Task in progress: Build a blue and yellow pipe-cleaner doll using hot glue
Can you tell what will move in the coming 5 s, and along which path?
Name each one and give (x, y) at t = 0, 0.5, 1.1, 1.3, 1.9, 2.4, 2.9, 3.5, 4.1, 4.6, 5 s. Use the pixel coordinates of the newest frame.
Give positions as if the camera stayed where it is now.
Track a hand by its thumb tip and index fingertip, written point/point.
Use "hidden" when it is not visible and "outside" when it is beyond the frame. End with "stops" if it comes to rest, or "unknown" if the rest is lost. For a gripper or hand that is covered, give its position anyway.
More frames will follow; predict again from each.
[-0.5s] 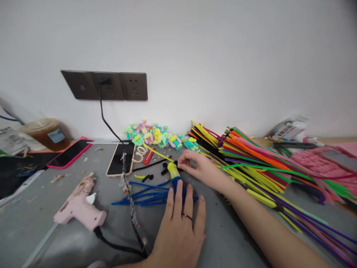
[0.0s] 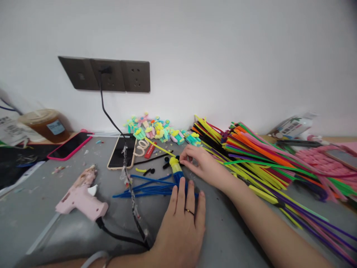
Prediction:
left hand: (205, 220)/(202, 193) (202, 221)/(201, 193) (204, 221)/(201, 193) (204, 221)/(201, 193) (204, 221)/(200, 194) (208, 222)/(198, 201) (210, 225)/(200, 206) (209, 226)/(199, 206) (211, 226)/(202, 191) stops
right hand: (182, 160)/(183, 164) (181, 162)/(181, 166) (181, 162)/(182, 166) (181, 162)/(182, 166) (181, 162)/(182, 166) (168, 194)/(171, 199) (165, 187)/(173, 196) (168, 190)/(169, 198) (178, 159)/(181, 162) (176, 161)/(180, 166) (176, 161)/(179, 164)

